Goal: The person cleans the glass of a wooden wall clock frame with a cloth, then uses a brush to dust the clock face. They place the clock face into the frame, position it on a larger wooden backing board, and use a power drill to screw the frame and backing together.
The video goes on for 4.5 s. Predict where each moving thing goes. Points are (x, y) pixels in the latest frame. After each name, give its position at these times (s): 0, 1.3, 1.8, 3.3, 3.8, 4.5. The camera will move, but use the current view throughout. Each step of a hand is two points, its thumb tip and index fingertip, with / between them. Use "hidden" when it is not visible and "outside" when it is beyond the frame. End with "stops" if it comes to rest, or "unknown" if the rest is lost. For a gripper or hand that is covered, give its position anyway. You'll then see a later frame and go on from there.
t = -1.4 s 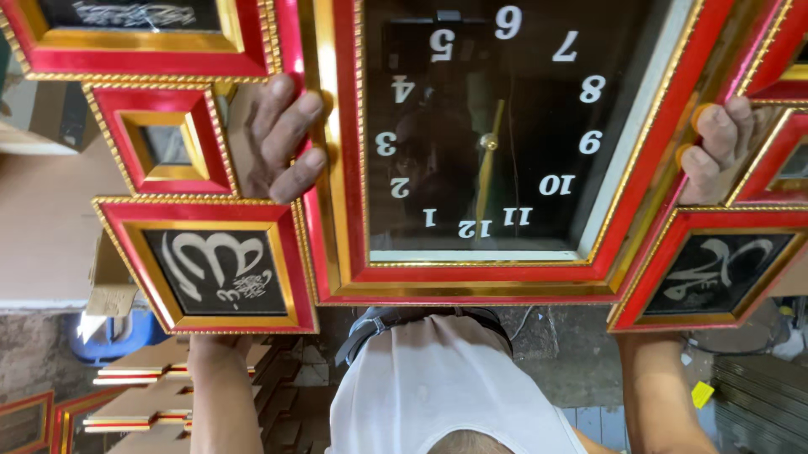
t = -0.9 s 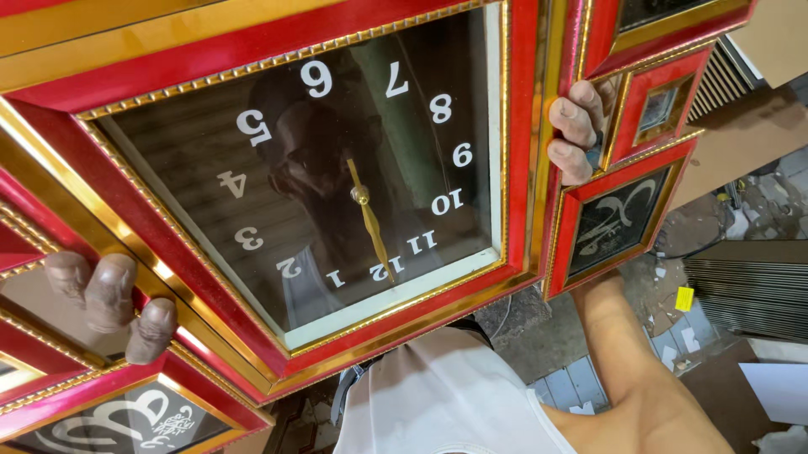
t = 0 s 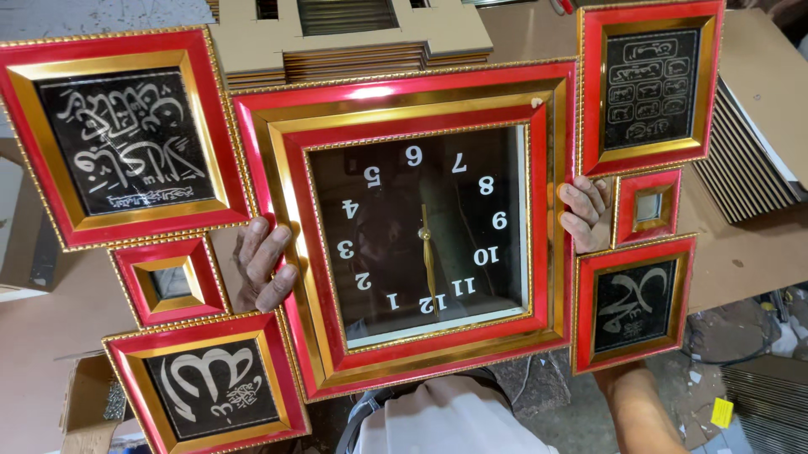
red and gold wall clock with wooden backing: (423, 233) (408, 234) (405, 269) stops
left hand: (250, 257)/(254, 259) (331, 291)/(308, 260) (365, 291)/(345, 294) (311, 333)/(288, 322) (401, 326)/(396, 317) (411, 316)/(404, 300)
right hand: (583, 218)/(576, 183) (495, 257)/(496, 234) (471, 272)/(469, 264) (598, 194)/(590, 188) (536, 244)/(528, 234) (455, 286)/(448, 279)

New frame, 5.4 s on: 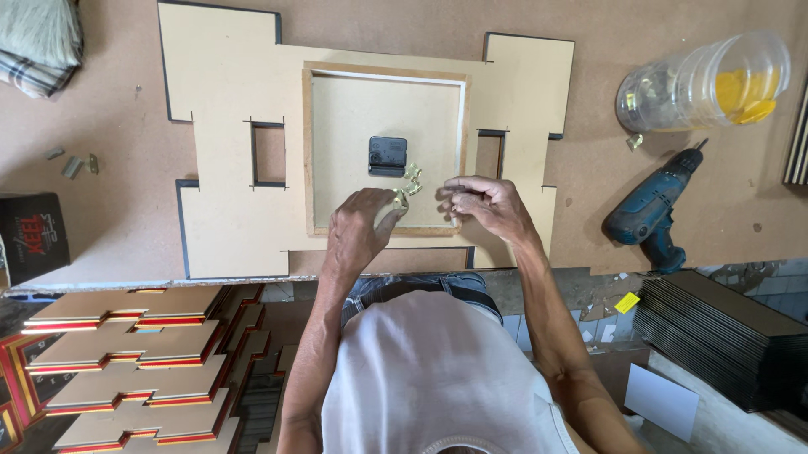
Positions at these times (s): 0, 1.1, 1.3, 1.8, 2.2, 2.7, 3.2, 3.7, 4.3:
small brass angle bracket: (447, 199) (470, 151) (467, 156) hidden hidden hidden hidden hidden hidden
small brass angle bracket: (400, 198) (406, 190) (407, 186) (340, 183) (292, 159) (301, 159) stops
small brass angle bracket: (413, 172) (413, 172) (413, 172) (407, 176) (397, 60) (381, 66) stops
small brass angle bracket: hidden hidden hidden (401, 200) (401, 200) (401, 200) (401, 200) (402, 199) (411, 187)
left hand: (400, 209)/(393, 191) (414, 193)/(410, 182) (418, 188)/(411, 182) (334, 178)/(332, 178) (302, 142)/(297, 139) (299, 155)/(312, 142) (334, 185)/(335, 178) (406, 206)/(394, 190) (402, 198)/(405, 179)
right hand: (449, 193)/(438, 180) (455, 155)/(454, 136) (457, 158)/(458, 139) (400, 177)/(396, 175) (387, 50)/(378, 50) (399, 64)/(361, 75) (408, 131)/(402, 132) (392, 197)/(386, 188) (404, 181)/(402, 177)

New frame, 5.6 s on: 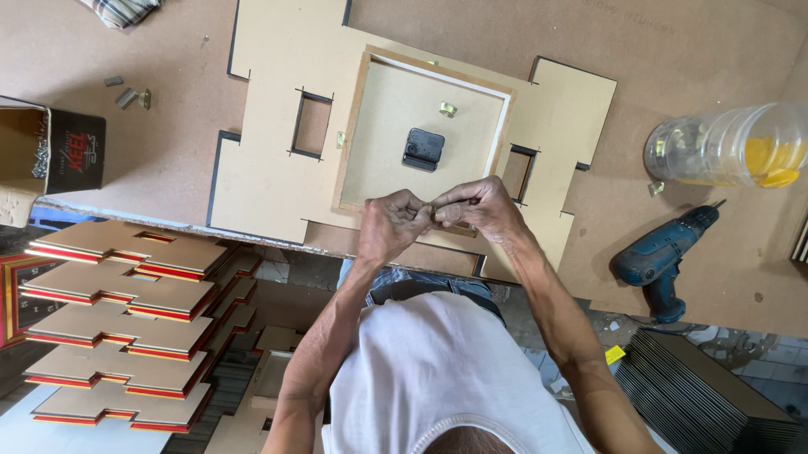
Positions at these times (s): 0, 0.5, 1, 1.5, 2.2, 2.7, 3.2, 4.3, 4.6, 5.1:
small brass angle bracket: (429, 211) (408, 215) (369, 234) (368, 230) (377, 243) (362, 240) (391, 221) stops
left hand: (435, 202)/(430, 207) (409, 208)/(411, 205) (383, 222)/(379, 224) (388, 221)/(374, 227) (389, 239)/(377, 246) (372, 232)/(364, 239) (236, 230)/(232, 225) (71, 144)/(77, 134) (60, 135)/(71, 129) (202, 148)/(201, 137)
right hand: (430, 212)/(425, 198) (438, 191)/(433, 178) (432, 107)/(434, 101) (430, 96)/(433, 89) (495, 97)/(488, 92) (433, 66)/(408, 77) (474, 27)/(448, 21) (607, 295)/(615, 279) (614, 265)/(621, 249) (685, 289)/(707, 274)

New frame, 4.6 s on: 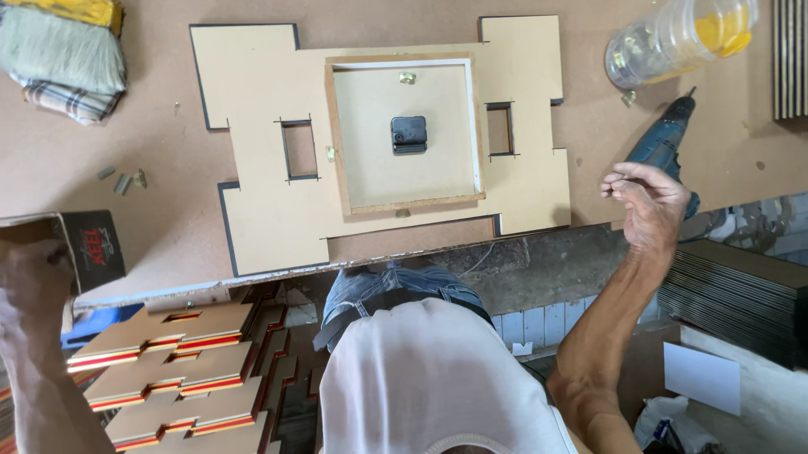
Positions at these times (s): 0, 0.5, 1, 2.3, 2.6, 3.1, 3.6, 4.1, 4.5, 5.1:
blue power drill: (660, 145) (660, 145) (654, 155) (706, 338) (548, 334) (464, 327) (484, 319) (484, 326) (506, 333) (495, 327)
small silver screw: hidden hidden hidden hidden (388, 181) (399, 191) (415, 188) (429, 199) (441, 206) (431, 234)
left hand: (69, 244)/(77, 235) (207, 205)/(203, 195) (384, 154)/(388, 158) (355, 162)/(361, 159) (378, 173)/(385, 168) (395, 185)/(404, 184) (410, 179)/(418, 181) (428, 192)/(436, 193) (397, 206)/(403, 184) (395, 237)/(410, 216)
right hand: (620, 179)/(621, 162) (691, 181)/(706, 160) (639, 188)/(667, 154) (679, 346)/(710, 337) (484, 346)/(501, 312) (414, 341)/(436, 310) (431, 332)/(451, 300) (434, 341)/(450, 310) (458, 358)/(469, 327) (460, 355)/(466, 329)

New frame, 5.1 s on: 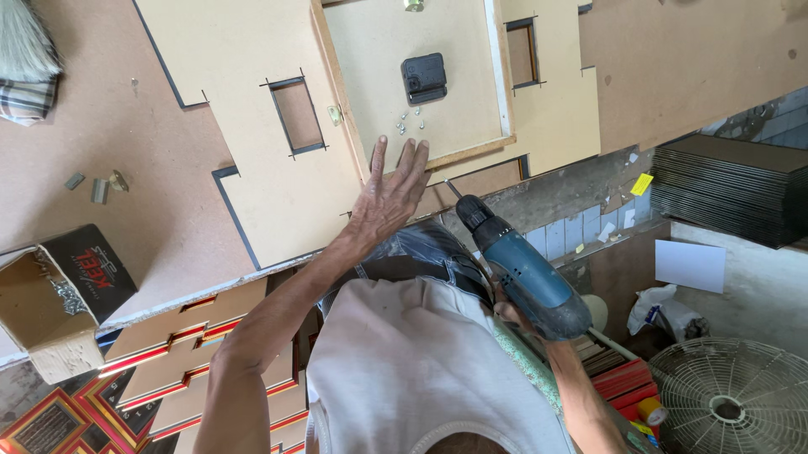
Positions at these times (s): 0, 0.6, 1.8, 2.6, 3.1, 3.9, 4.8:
blue power drill: (528, 271) (529, 256) (543, 230) (532, 237) (553, 268) (638, 251) (593, 204)
left hand: (410, 192)/(422, 167) (418, 191)/(424, 163) (414, 198)/(414, 175) (418, 203)/(406, 193) (431, 204)/(435, 177) (423, 122)/(422, 119) (393, 134)/(395, 126)
right hand: (492, 300)/(495, 275) (499, 290)/(499, 268) (534, 278)/(533, 252) (526, 277)/(520, 235) (529, 300)/(529, 267) (581, 269)/(594, 238) (594, 195)/(554, 186)

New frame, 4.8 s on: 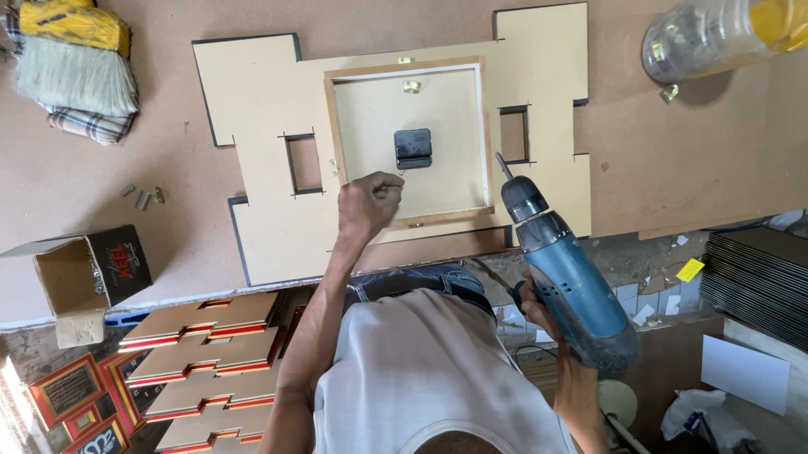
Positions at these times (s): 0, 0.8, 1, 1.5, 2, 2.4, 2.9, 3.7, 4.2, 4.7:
blue power drill: (574, 284) (559, 281) (557, 276) (562, 270) (589, 246) (595, 185) (575, 120) (568, 82) (561, 73) (564, 73)
small silver screw: (400, 184) (424, 161) (426, 159) (432, 157) (438, 146) (435, 116) (424, 82) (431, 80) (432, 87) (435, 89)
left hand: (395, 187)/(398, 180) (411, 160)/(417, 154) (415, 154)/(425, 151) (424, 154)/(435, 152) (429, 147)/(440, 144) (430, 122)/(435, 110) (423, 116)/(425, 76) (424, 144)/(435, 110) (428, 140)/(434, 119) (430, 140)/(436, 118)
right hand: (575, 275)/(540, 258) (514, 316)/(520, 271) (555, 288)/(525, 265) (535, 297)/(534, 258) (536, 284)/(536, 247) (545, 250)/(540, 210) (542, 182)/(537, 161) (548, 134)/(546, 130) (551, 127)/(546, 117) (553, 130)/(552, 120)

